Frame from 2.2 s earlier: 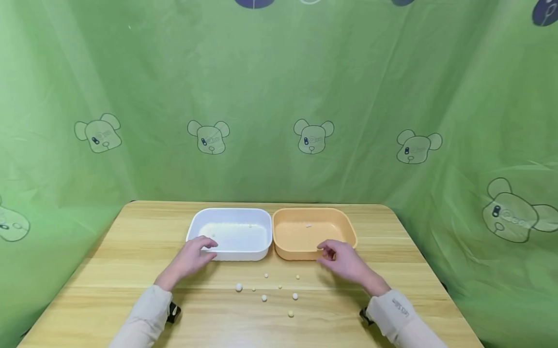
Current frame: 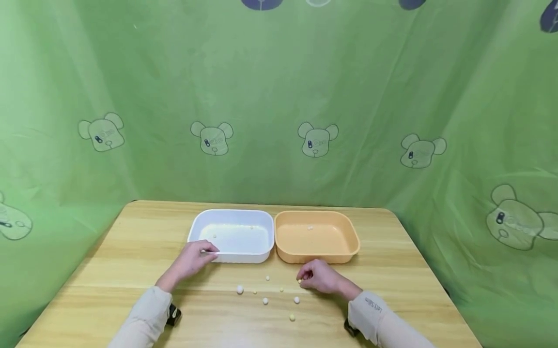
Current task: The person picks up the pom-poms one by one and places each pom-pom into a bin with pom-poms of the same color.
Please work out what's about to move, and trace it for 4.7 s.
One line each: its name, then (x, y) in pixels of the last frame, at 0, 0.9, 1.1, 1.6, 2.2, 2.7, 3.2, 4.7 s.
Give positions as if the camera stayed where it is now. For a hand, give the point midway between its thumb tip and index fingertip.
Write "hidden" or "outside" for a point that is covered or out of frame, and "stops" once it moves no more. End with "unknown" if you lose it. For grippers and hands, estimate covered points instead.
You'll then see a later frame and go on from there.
small yellow pom-pom: (300, 281) (302, 274) (300, 270) (292, 253) (277, 241) (269, 237) (264, 236) (263, 229)
right hand: (312, 281) (314, 274) (312, 270) (305, 255) (291, 241) (281, 237) (278, 236) (278, 229)

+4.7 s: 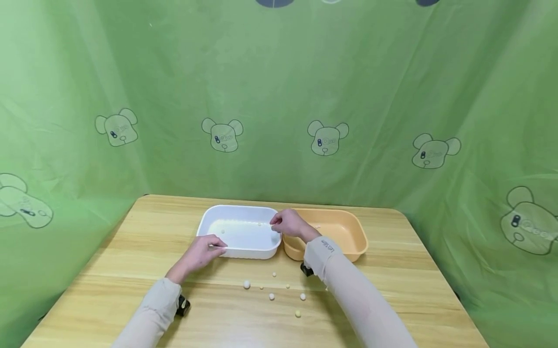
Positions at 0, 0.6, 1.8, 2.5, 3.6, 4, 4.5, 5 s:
small yellow pom-pom: (271, 226) (248, 235) stops
larger yellow pom-pom: (298, 313) (298, 313) (298, 313) (298, 313) (298, 315) (300, 311) (304, 295) (307, 278)
right hand: (285, 226) (288, 228) (317, 274) (316, 303) (312, 315) (314, 313) (320, 297) (321, 281)

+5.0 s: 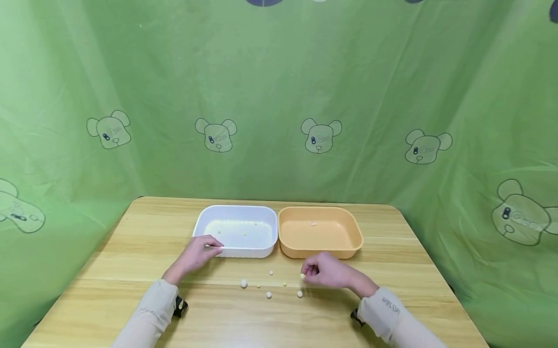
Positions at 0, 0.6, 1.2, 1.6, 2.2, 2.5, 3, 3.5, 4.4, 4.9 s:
larger yellow pom-pom: (303, 276) (300, 260) (297, 252) (293, 246) (285, 240) (282, 239) (276, 236) (271, 232) (265, 228) (265, 226)
right hand: (317, 278) (314, 262) (310, 254) (306, 248) (299, 242) (297, 240) (289, 238) (285, 235) (280, 230) (280, 228)

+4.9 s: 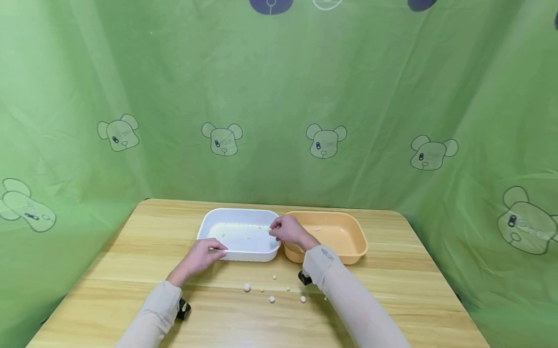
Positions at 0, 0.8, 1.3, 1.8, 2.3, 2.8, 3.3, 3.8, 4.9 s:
larger yellow pom-pom: (269, 229) (263, 249) hidden hidden hidden hidden hidden hidden hidden
right hand: (284, 232) (282, 228) (287, 235) (296, 245) (303, 260) (306, 278) (305, 284) (303, 285) (301, 287)

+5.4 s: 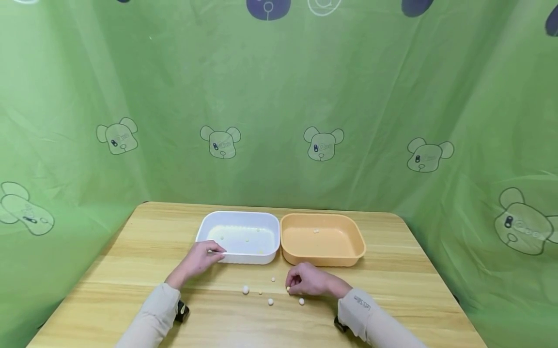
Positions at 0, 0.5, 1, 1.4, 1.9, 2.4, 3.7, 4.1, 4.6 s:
small yellow pom-pom: (288, 288) (288, 283) (286, 276) (285, 266) (280, 254) (275, 244) (266, 234) stops
right hand: (302, 288) (302, 285) (301, 277) (298, 267) (294, 254) (288, 245) (280, 234) stops

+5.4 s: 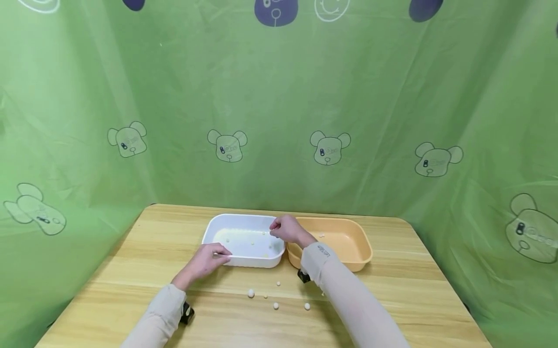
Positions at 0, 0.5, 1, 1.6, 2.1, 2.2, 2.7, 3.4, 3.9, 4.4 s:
small yellow pom-pom: (269, 232) (267, 248) stops
right hand: (284, 230) (286, 233) (289, 250) (285, 279) (282, 290) (282, 290) (281, 294) (279, 295) (279, 295) (284, 290)

